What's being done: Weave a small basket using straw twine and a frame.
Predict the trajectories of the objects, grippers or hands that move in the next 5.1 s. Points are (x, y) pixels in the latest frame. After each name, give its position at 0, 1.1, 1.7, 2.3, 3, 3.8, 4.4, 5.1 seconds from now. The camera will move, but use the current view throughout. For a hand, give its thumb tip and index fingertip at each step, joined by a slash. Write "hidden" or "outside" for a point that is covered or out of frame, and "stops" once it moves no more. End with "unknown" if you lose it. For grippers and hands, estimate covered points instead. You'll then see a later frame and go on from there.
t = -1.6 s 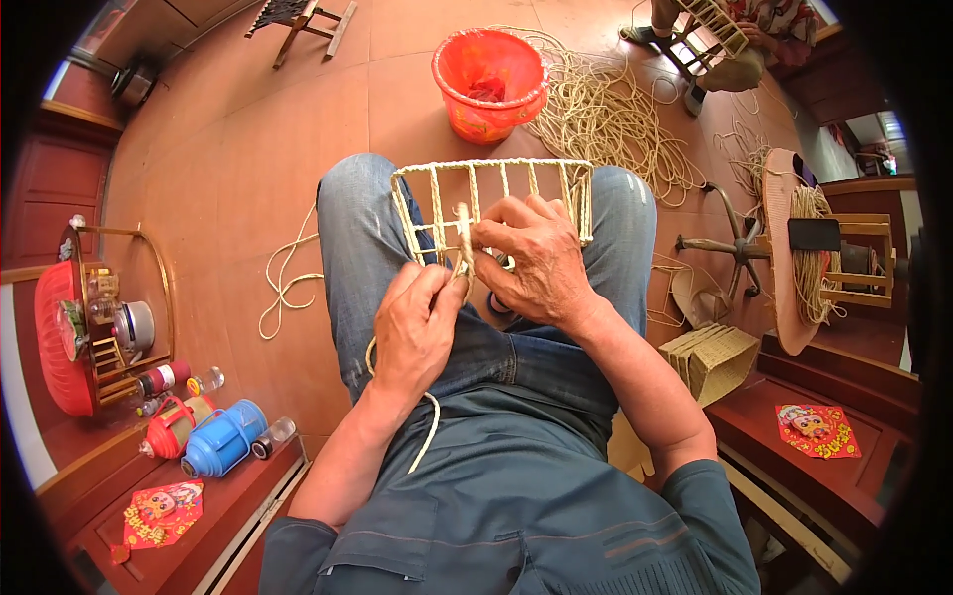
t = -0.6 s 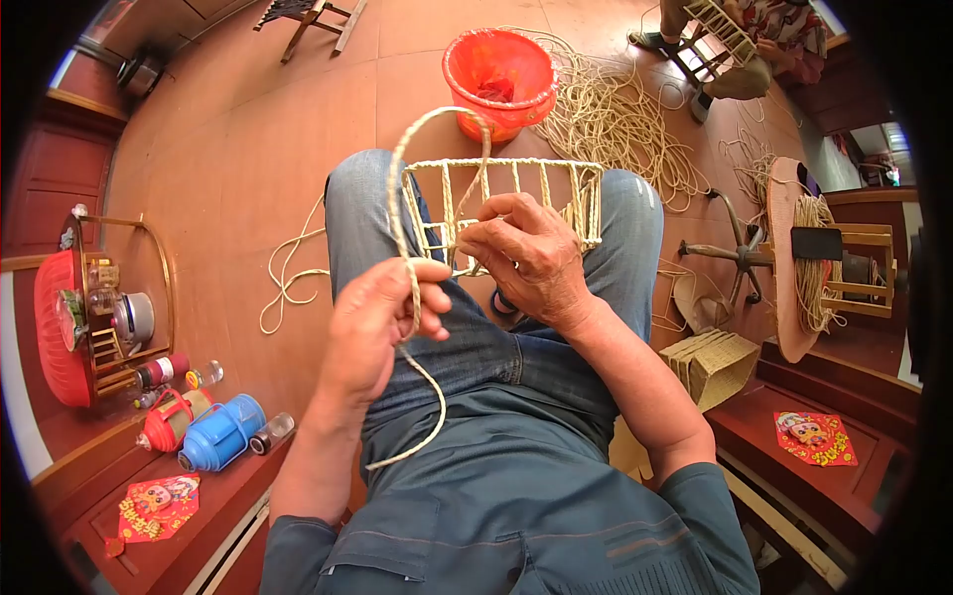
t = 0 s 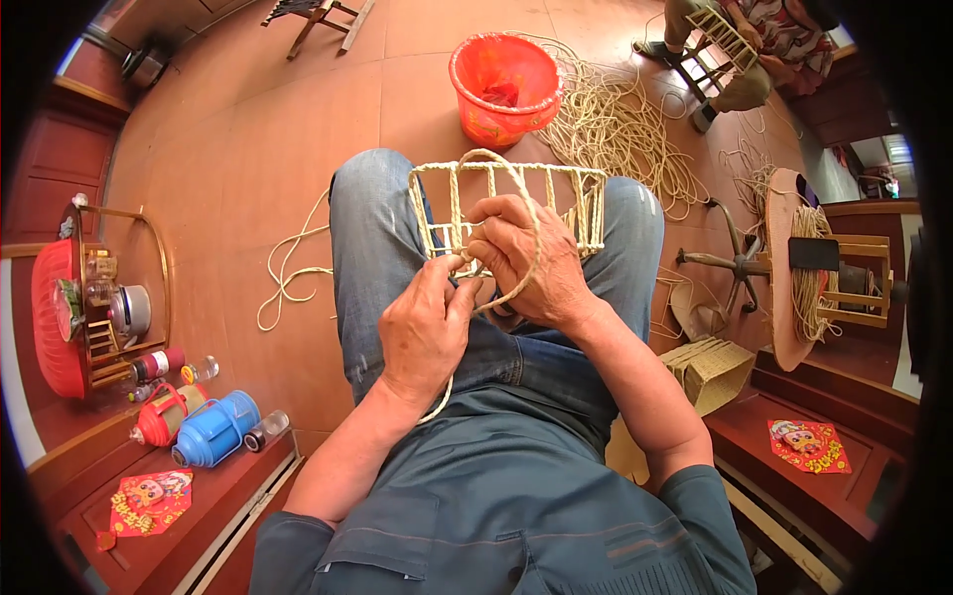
straw twine weaving strand: (532, 223) (169, 192) (418, 247) (400, 235) (507, 282) (435, 284) (138, 164) (382, 171)
left hand: (474, 289)/(461, 267) (108, 269)/(183, 292) (417, 267)/(448, 284) (443, 271)/(460, 263) (471, 297)/(461, 264) (413, 272)/(433, 299) (57, 213)/(111, 215) (356, 201)/(363, 235)

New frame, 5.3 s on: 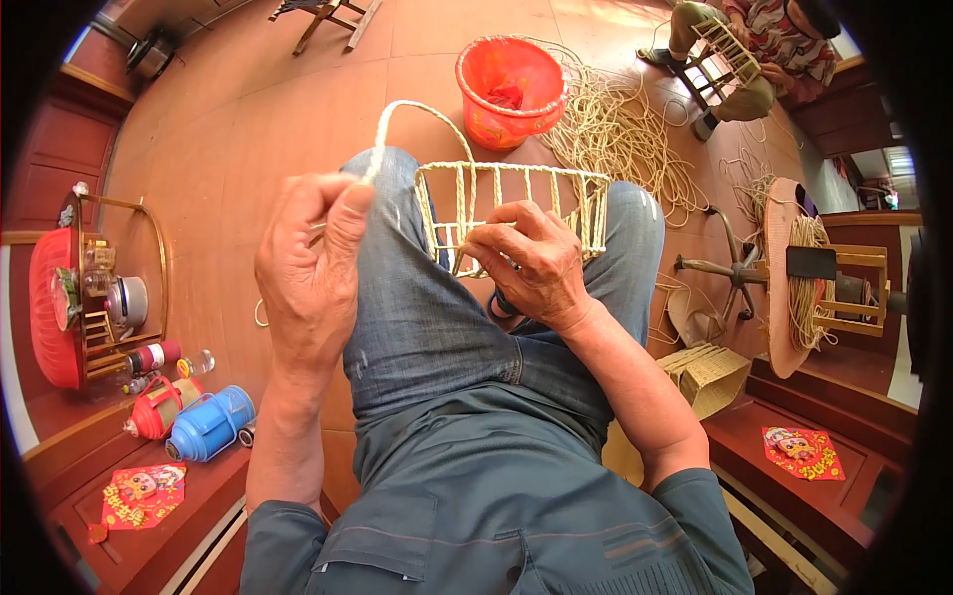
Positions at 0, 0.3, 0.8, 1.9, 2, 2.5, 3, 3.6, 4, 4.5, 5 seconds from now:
straw twine weaving strand: (375, 161) (360, 177) (360, 177) (377, 221) (362, 209) (363, 199) (279, 243) (228, 170) (379, 286) (422, 309) (442, 312)
left hand: (355, 187)/(355, 201) (416, 281)/(411, 245) (452, 275)/(438, 212) (430, 264)/(438, 221) (429, 256)/(444, 233) (445, 269)/(454, 258) (248, 222)/(251, 196) (224, 192)/(238, 151) (361, 264)/(383, 259) (450, 296)/(448, 272) (463, 281)/(457, 264)
right hand: (472, 251)/(476, 239) (477, 256)/(477, 245) (461, 258)/(462, 249) (455, 258)/(465, 250) (454, 257)/(466, 251) (456, 263)/(467, 244) (439, 260)/(450, 250) (444, 255)/(457, 249) (469, 265)/(461, 252) (471, 264)/(463, 247) (475, 259)/(459, 227)

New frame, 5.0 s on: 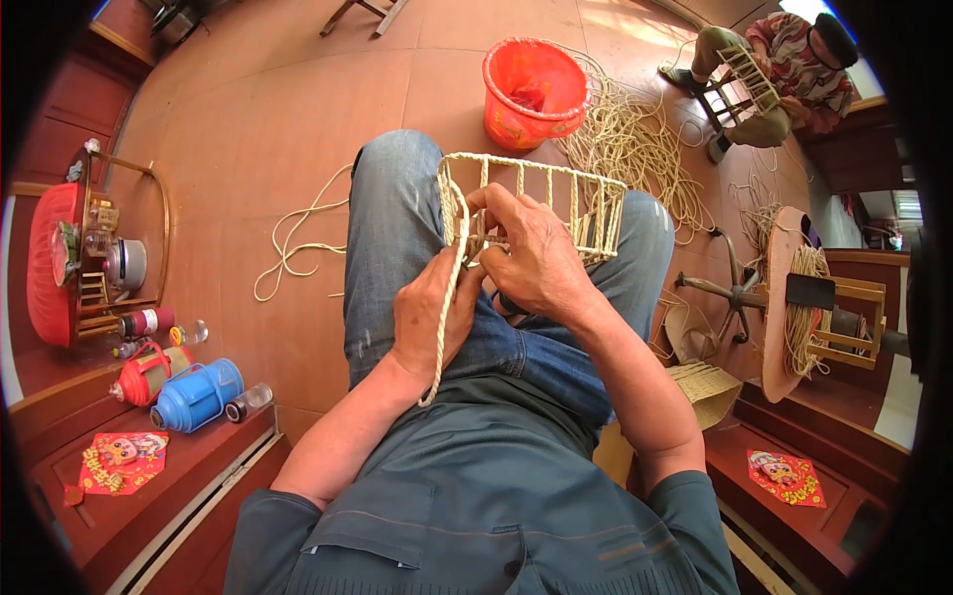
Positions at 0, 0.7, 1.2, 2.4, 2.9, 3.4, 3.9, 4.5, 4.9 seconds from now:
straw twine weaving strand: (448, 297) (274, 211) (362, 189) (448, 322) (461, 305) (454, 287) (446, 271) (439, 266) (180, 164)
left hand: (474, 267)/(470, 250) (181, 212)/(200, 240) (311, 207)/(339, 237) (456, 278)/(450, 247) (456, 288)/(453, 261) (454, 287)/(447, 246) (453, 257)/(441, 251) (378, 244)/(376, 270) (85, 167)/(117, 193)
right hand: (490, 246)/(477, 214) (457, 245)/(470, 235) (461, 243)/(471, 236) (449, 249)/(455, 236) (453, 238)/(460, 237) (453, 235)/(457, 236) (459, 234)/(462, 224) (459, 251)/(471, 239) (460, 233)/(472, 224)

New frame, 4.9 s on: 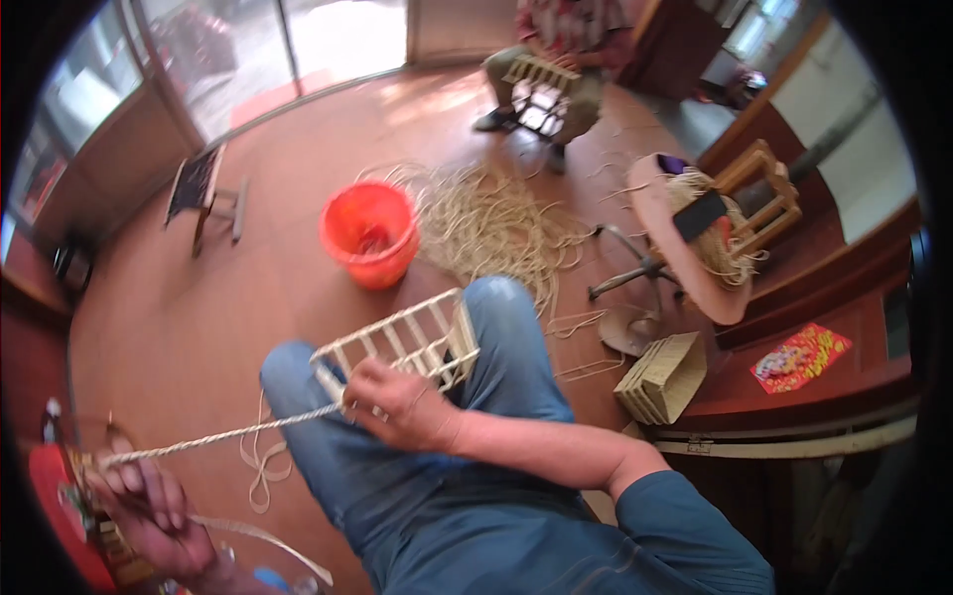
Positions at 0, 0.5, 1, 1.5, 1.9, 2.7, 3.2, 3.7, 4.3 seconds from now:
straw twine weaving strand: (149, 454) (312, 427) (325, 426) (366, 407) (336, 460) (314, 446) (312, 437) (313, 432) (361, 419)
left hand: (93, 470)/(122, 482) (303, 442)/(334, 451) (383, 435)/(369, 419) (383, 420)/(388, 422) (291, 465)/(307, 475) (294, 454)/(311, 469) (294, 449)/(314, 460) (347, 442)/(348, 432) (371, 430)/(383, 438)
right hand: (352, 410)/(355, 400) (363, 411)/(358, 403) (364, 409)/(368, 403) (367, 403)/(369, 399) (366, 417)/(366, 404) (358, 415)/(358, 408) (361, 420)/(358, 411) (354, 417)/(368, 411) (371, 402)/(368, 398)

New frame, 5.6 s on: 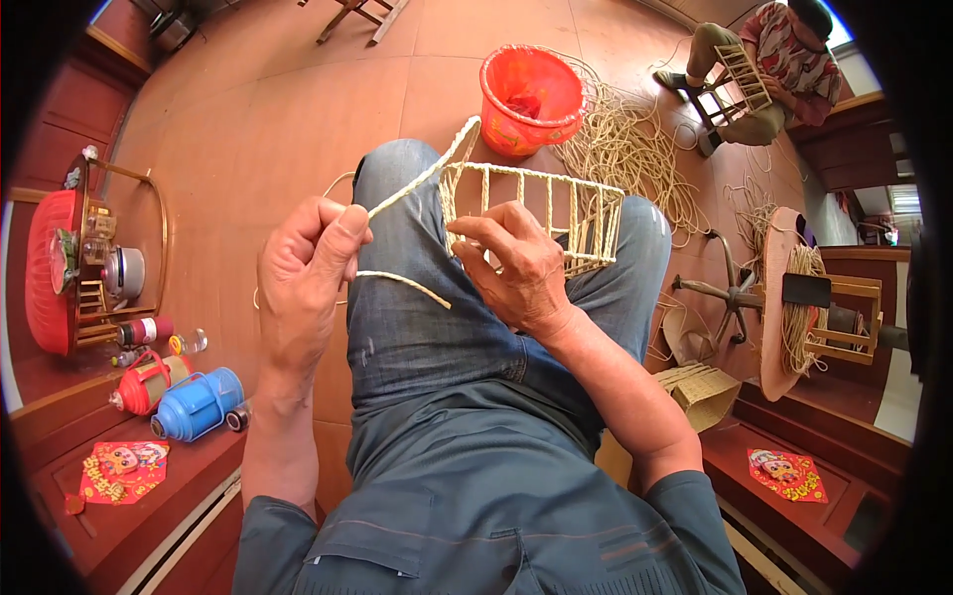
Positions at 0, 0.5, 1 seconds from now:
straw twine weaving strand: (380, 207) (336, 154) (379, 167)
left hand: (352, 207)/(357, 241) (318, 193)/(312, 180) (445, 209)/(433, 172)

